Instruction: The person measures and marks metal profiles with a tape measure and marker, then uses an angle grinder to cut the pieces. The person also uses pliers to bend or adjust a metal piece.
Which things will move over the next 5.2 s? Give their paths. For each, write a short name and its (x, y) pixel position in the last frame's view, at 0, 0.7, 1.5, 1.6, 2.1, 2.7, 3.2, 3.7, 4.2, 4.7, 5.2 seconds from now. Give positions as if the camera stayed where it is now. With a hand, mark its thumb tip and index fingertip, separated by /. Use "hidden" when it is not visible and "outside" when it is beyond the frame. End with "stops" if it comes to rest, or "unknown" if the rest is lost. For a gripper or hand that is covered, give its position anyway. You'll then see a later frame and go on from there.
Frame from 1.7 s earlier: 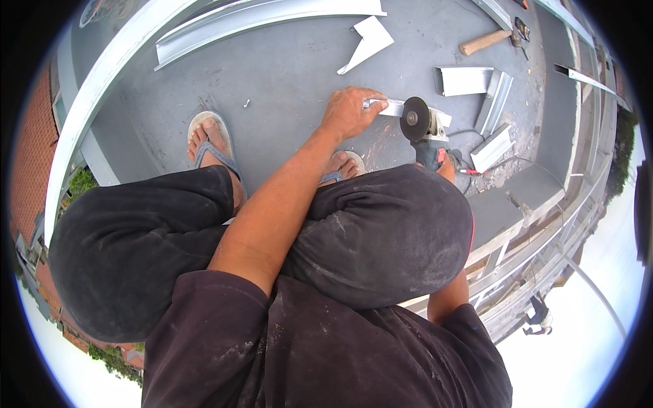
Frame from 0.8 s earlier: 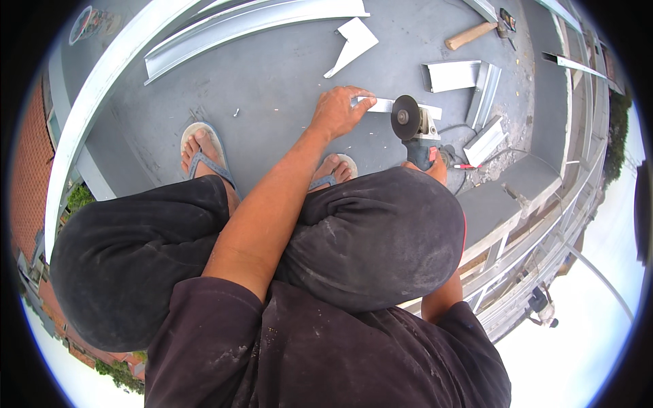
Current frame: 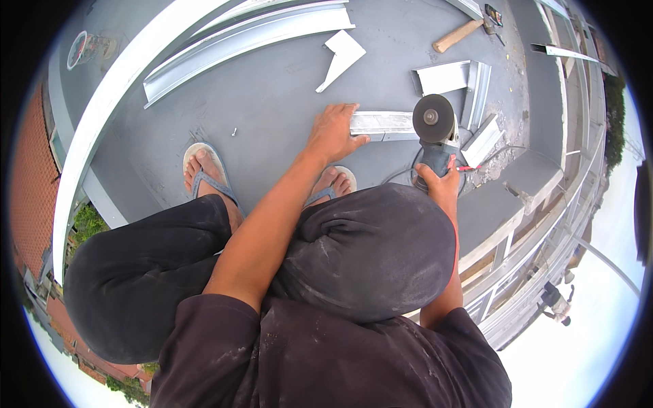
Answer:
angle grinder: (437, 149) (419, 169) (408, 162) (408, 162) (410, 160) (409, 160) (411, 159) (411, 158) (412, 152) (415, 147) (415, 143)
short marked metal profile: (393, 124) (381, 114) stops
left hand: (364, 137)/(358, 109) (361, 155)/(346, 120) (362, 142)/(346, 124) (362, 142)/(345, 125) (362, 143)/(345, 127) (363, 142)/(345, 127) stops
right hand: (419, 166)/(426, 157) (406, 188)/(420, 175) (400, 182)/(415, 171) (400, 182)/(414, 171) (400, 180)/(416, 169) (400, 178)/(420, 167) (400, 178)/(418, 168) (401, 176)/(420, 166) (402, 171)/(418, 161) (403, 165)/(417, 155) (404, 161)/(420, 151)

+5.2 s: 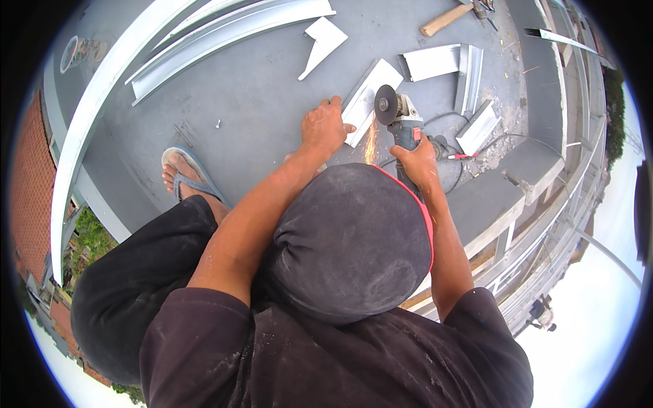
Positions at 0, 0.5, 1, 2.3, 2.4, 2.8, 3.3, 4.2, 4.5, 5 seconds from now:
angle grinder: (405, 130) (406, 127) (407, 127) (406, 122) (406, 122) (407, 118) (434, 126) (426, 167) (420, 162) (408, 154)
short marked metal profile: (368, 100) (369, 99) (369, 99) (370, 99) (370, 99) (370, 99) (369, 100) (375, 100) (367, 124) (363, 128)
left hand: (353, 129)/(335, 112) (353, 129)/(336, 113) (354, 129)/(336, 113) (353, 129)/(338, 111) (354, 129)/(338, 111) (354, 128)/(337, 110) (357, 133)/(337, 111) (336, 118)/(349, 82) (329, 129)/(340, 95) (331, 143)/(333, 110)
right hand: (394, 149)/(412, 138) (395, 148)/(412, 139) (398, 148)/(410, 136) (396, 140)/(412, 130) (395, 140)/(412, 130) (394, 135)/(410, 126) (417, 140)/(428, 130) (415, 179)/(427, 166) (408, 178)/(423, 163) (397, 172)/(421, 157)

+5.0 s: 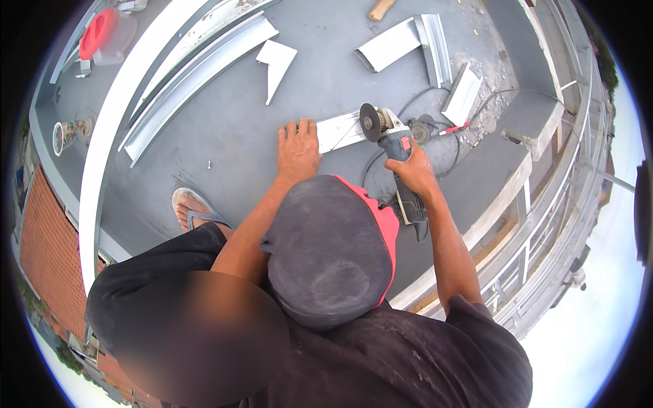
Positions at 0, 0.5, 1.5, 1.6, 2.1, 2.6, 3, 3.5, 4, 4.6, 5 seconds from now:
angle grinder: (396, 143) (397, 138) outside outside (146, 69) (137, 107) (143, 109) (172, 124) (169, 129) (166, 130) (164, 132)
short marked metal profile: (344, 130) (341, 129) (169, 164) (164, 171) (155, 233) (184, 171) (179, 166) (192, 169) stops
left hand: (318, 153)/(310, 122) (321, 152)/(314, 121) (166, 193)/(150, 176) (165, 200)/(149, 186) (173, 256)/(160, 254) (212, 171)/(196, 191) (202, 171)/(191, 180) (222, 176)/(198, 190) (222, 177)/(199, 192) (216, 185)/(199, 192) (214, 187)/(199, 191)
right hand: (388, 164)/(411, 141) (392, 159)/(411, 139) outside outside (162, 66)/(146, 60) (156, 103)/(137, 97) (172, 106)/(154, 96) (188, 124)/(178, 107) (183, 127)/(172, 112) (180, 128)/(168, 114) (179, 129)/(166, 115)

